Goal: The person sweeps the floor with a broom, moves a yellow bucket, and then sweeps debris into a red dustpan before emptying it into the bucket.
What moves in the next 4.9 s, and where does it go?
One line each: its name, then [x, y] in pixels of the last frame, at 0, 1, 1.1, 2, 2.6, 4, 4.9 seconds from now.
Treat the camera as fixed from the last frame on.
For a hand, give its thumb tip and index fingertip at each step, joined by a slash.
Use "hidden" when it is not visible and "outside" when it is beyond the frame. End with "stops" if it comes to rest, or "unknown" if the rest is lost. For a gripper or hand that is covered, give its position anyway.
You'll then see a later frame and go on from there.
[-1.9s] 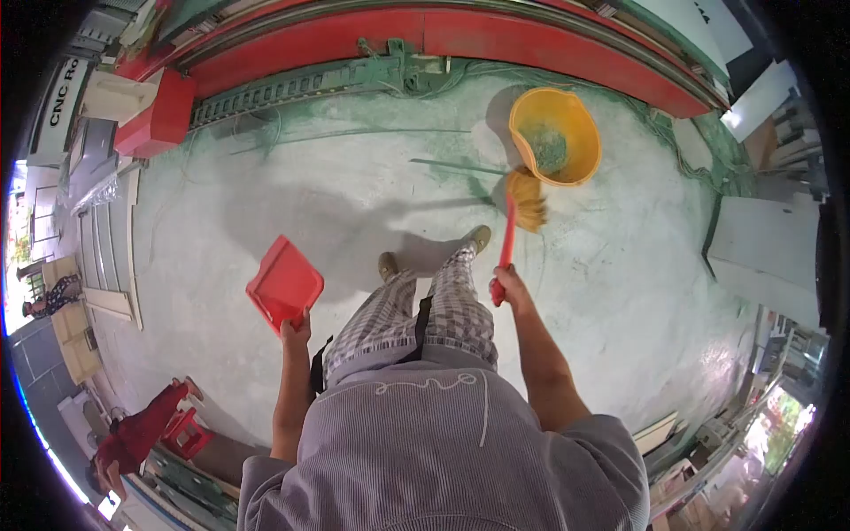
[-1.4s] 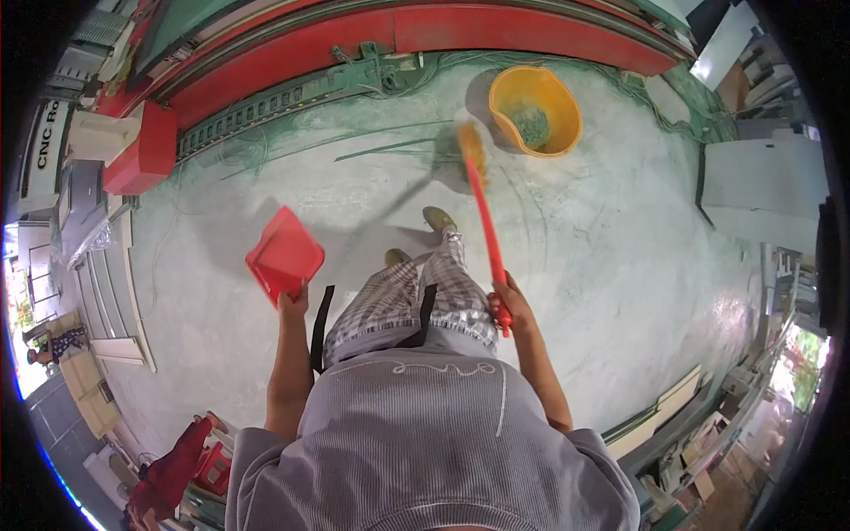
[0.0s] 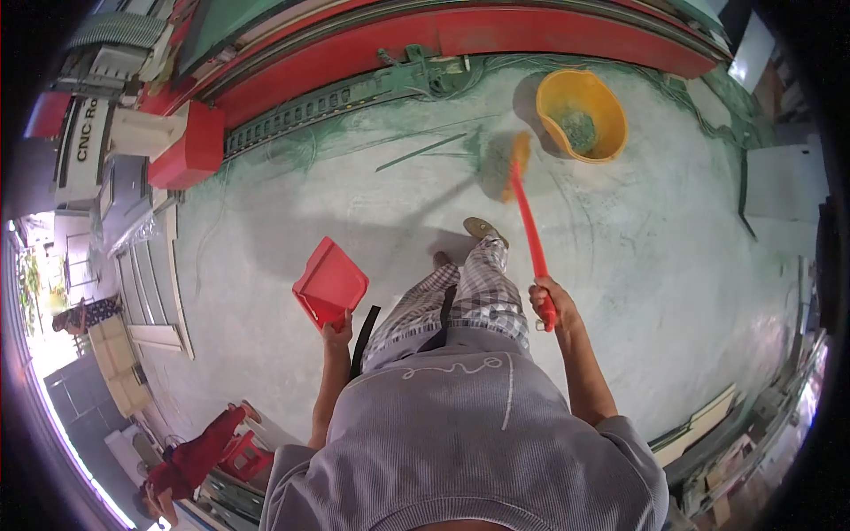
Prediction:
straw broom with red handle: [525, 215] [499, 196] [498, 194] [385, 255] [389, 220] [413, 281] [453, 200]
red plastic dustpan: [329, 283] [330, 287] [331, 285] [332, 309] [318, 315] [322, 297] [323, 301]
left hand: [341, 319]/[340, 310] [343, 321]/[341, 313] [344, 320]/[340, 311] [342, 338]/[340, 329] [328, 342]/[329, 334] [326, 322]/[330, 314] [332, 325]/[331, 316]
right hand: [538, 277]/[540, 278] [495, 215]/[501, 219] [498, 208]/[503, 213] [460, 282]/[465, 285] [436, 232]/[440, 237] [475, 286]/[477, 294] [513, 242]/[511, 238]

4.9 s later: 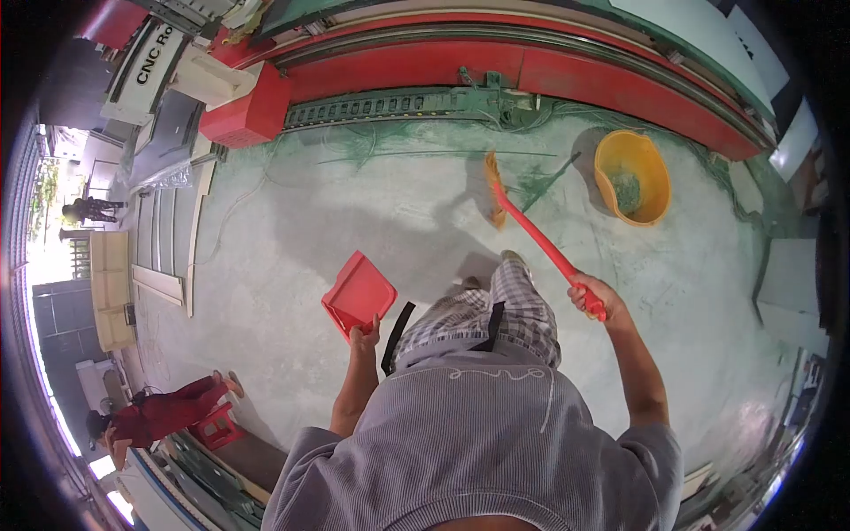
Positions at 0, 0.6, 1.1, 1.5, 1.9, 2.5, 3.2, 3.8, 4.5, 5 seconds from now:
straw broom with red handle: [529, 227] [403, 214] [375, 165] [462, 128] [486, 145] [372, 145] [505, 148] [524, 142] [534, 144] [533, 200]
red plastic dustpan: [359, 295] [343, 267] [309, 251] [319, 200] [325, 188] [308, 177] [322, 202] [333, 181] [351, 156] [348, 166]
left hand: [362, 320]/[363, 312] [344, 297]/[348, 290] [313, 276]/[316, 269] [318, 224]/[322, 219] [321, 214]/[323, 208] [301, 197]/[305, 195] [321, 216]/[325, 211] [326, 197]/[330, 192] [335, 174]/[341, 170] [334, 181]/[341, 179]
right hand: [575, 278]/[572, 274] [476, 250]/[482, 256] [418, 177]/[419, 183] [512, 162]/[506, 164] [526, 194]/[525, 201] [423, 192]/[423, 201] [540, 193]/[539, 200] [549, 193]/[543, 192] [546, 209]/[541, 215] [539, 259]/[532, 255]

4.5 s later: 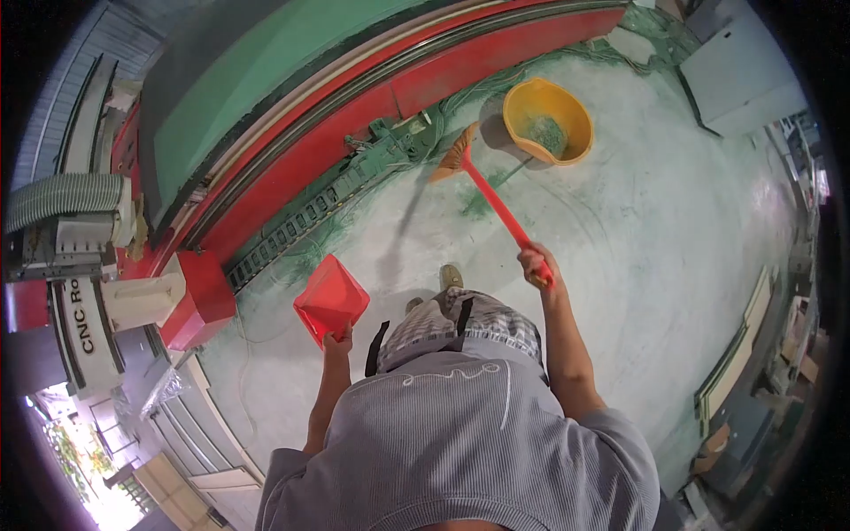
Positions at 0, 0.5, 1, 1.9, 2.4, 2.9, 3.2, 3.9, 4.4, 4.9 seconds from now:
straw broom with red handle: [487, 194] [514, 236] [533, 278] [644, 272] [604, 226] [648, 256] [619, 247] [629, 263] [644, 281] [601, 228]
red plastic dustpan: [331, 300] [334, 309] [347, 264] [437, 242] [420, 280] [429, 269] [422, 256] [418, 252] [417, 265] [420, 265]
left hand: [332, 326]/[332, 318] [335, 330]/[337, 323] [342, 292]/[347, 286] [422, 288]/[425, 281] [419, 312]/[419, 304] [421, 304]/[423, 298] [415, 296]/[417, 289] [411, 284]/[413, 278] [411, 297]/[413, 291] [414, 297]/[415, 288]
right hand: [534, 243]/[534, 251] [551, 279]/[545, 281] [549, 363]/[543, 366] [629, 274]/[627, 276] [613, 279]/[612, 272] [637, 279]/[637, 279] [607, 279]/[610, 278] [630, 333]/[629, 323] [633, 297]/[634, 305] [600, 270]/[601, 269]

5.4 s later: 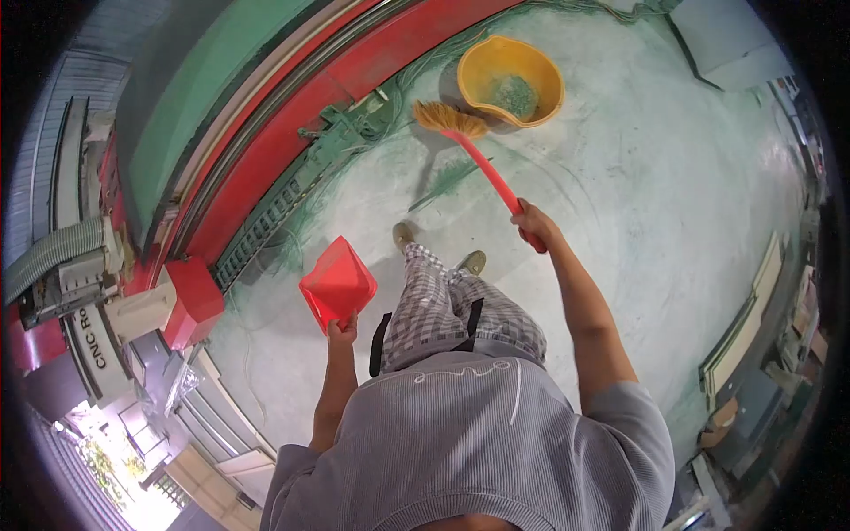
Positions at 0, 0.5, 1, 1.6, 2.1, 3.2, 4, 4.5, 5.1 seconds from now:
straw broom with red handle: [481, 162] [461, 217] [353, 283] [394, 203] [435, 240] [482, 252] [514, 218] [480, 243] [479, 196]
red plastic dustpan: [337, 284] [332, 332] [307, 320] [305, 362] [302, 335] [309, 330] [309, 334] [316, 303] [329, 300]
left hand: [341, 318]/[341, 309] [343, 356]/[337, 347] [329, 357]/[322, 347] [318, 387]/[316, 385] [315, 355]/[317, 358] [324, 350]/[319, 360] [319, 359]/[314, 367] [326, 332]/[322, 341] [333, 330]/[334, 322]
right hand: [517, 223]/[517, 212] [518, 277]/[517, 263] [422, 309]/[422, 310] [441, 218]/[443, 222] [481, 279]/[467, 282] [533, 325]/[510, 317] [499, 253]/[499, 255] [515, 311]/[518, 302] [500, 240]/[503, 235]

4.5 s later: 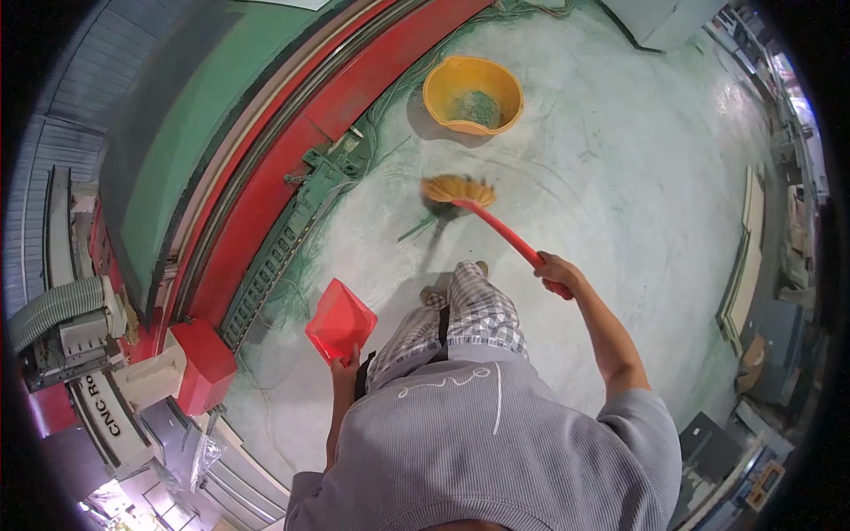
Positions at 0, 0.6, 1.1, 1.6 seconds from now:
straw broom with red handle: [490, 220] [476, 185] [494, 176] [482, 205]
red plastic dustpan: [340, 323] [352, 318] [404, 287] [416, 261]
left hand: [356, 350]/[353, 361] [362, 347]/[361, 340] [406, 312]/[411, 311] [418, 277]/[421, 280]
right hand: [538, 273]/[537, 265] [505, 219]/[506, 215] [573, 205]/[564, 196] [531, 234]/[531, 226]

